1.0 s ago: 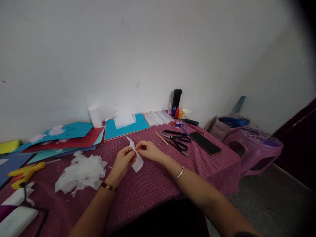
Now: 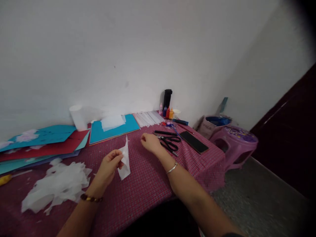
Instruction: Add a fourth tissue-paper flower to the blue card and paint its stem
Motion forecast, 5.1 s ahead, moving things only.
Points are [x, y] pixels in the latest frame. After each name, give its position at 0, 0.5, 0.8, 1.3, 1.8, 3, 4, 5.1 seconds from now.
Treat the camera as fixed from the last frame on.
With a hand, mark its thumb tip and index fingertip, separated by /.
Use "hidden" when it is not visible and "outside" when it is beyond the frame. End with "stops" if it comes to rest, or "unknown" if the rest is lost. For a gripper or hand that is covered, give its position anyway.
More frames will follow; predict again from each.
white tissue sheet: [124, 161] [122, 157] [122, 157] [123, 158] [125, 159] [128, 153] [124, 156] [125, 163]
wooden stick: [150, 140] [146, 140] [147, 136] [143, 137] [144, 140] [135, 148] [136, 157] hidden
left hand: [126, 155]/[122, 157] [119, 152]/[117, 153] [120, 151]/[117, 152] [122, 152]/[118, 154] [132, 156]/[128, 157] [133, 154]/[131, 152] [135, 160]/[135, 162] [130, 153]/[126, 158]
right hand: [141, 142]/[140, 142] [146, 142]/[148, 138] [140, 140]/[140, 139] [130, 143]/[131, 146] [132, 141]/[131, 145] [132, 142]/[131, 146] [129, 146]/[129, 149] [130, 144]/[130, 146]

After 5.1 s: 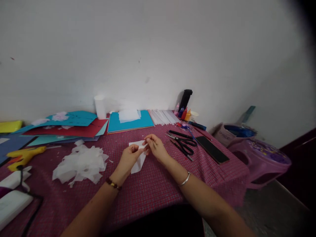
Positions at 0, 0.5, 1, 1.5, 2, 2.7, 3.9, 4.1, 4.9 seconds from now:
white tissue sheet: [139, 156] [138, 156] [136, 149] [136, 150] [135, 151] [139, 159] [138, 161] stops
wooden stick: hidden hidden [154, 147] [156, 147] [157, 141] [159, 136] stops
left hand: [145, 148]/[140, 152] [142, 148]/[139, 149] [136, 142]/[133, 142] [137, 143]/[134, 142] [135, 142]/[134, 142] [143, 150]/[143, 151] stops

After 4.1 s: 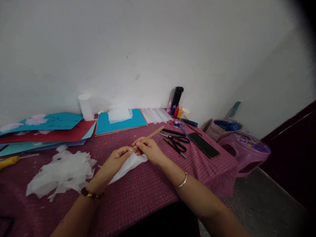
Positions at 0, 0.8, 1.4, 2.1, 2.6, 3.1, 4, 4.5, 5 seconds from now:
white tissue sheet: [129, 164] [129, 165] [129, 164] [128, 164] [128, 164] [128, 164] [129, 162] [129, 162] [125, 154]
left hand: [135, 151]/[136, 153] [135, 152]/[136, 154] [135, 153]/[135, 154] [133, 152]/[131, 153] [134, 152]/[132, 153] [135, 152]/[132, 153] [131, 150]/[129, 151] [131, 150]/[129, 151] [124, 145]/[121, 136]

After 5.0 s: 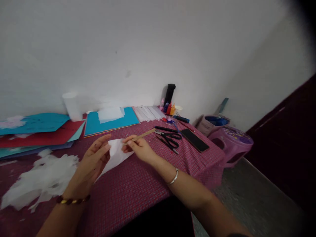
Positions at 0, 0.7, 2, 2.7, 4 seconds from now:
white tissue sheet: [116, 154] [121, 160] [118, 177] [118, 182] [120, 180]
wooden stick: [142, 136] [144, 141] [137, 152] [144, 150] [143, 150]
left hand: [114, 145]/[111, 136] [121, 149]/[118, 153] [121, 154]/[119, 155] [124, 155]/[123, 159] [126, 156]/[124, 158]
right hand: [126, 141]/[124, 143] [129, 140]/[124, 141] [123, 155]/[125, 153] [124, 155]/[128, 154] [123, 150]/[129, 154]

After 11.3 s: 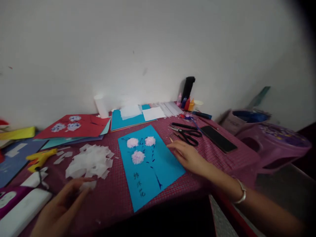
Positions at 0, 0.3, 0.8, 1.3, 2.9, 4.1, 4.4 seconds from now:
yellow glue gun: [40, 159] [40, 159] [40, 159] [40, 159] [15, 132] [169, 157] [167, 156]
small white tissue piece: [88, 186] [143, 179] [155, 184] [139, 176] hidden hidden hidden
left hand: [90, 188]/[89, 184] [145, 182]/[143, 185] [156, 186]/[153, 175] [137, 177]/[133, 180] [35, 135]/[41, 147] [140, 203]/[143, 191] [140, 201]/[142, 190]
right hand: [174, 152]/[165, 148] [153, 195]/[147, 183] [156, 185]/[160, 183] [159, 186]/[160, 185] [171, 156]/[169, 157] [167, 165]/[162, 159] [166, 163]/[161, 157]

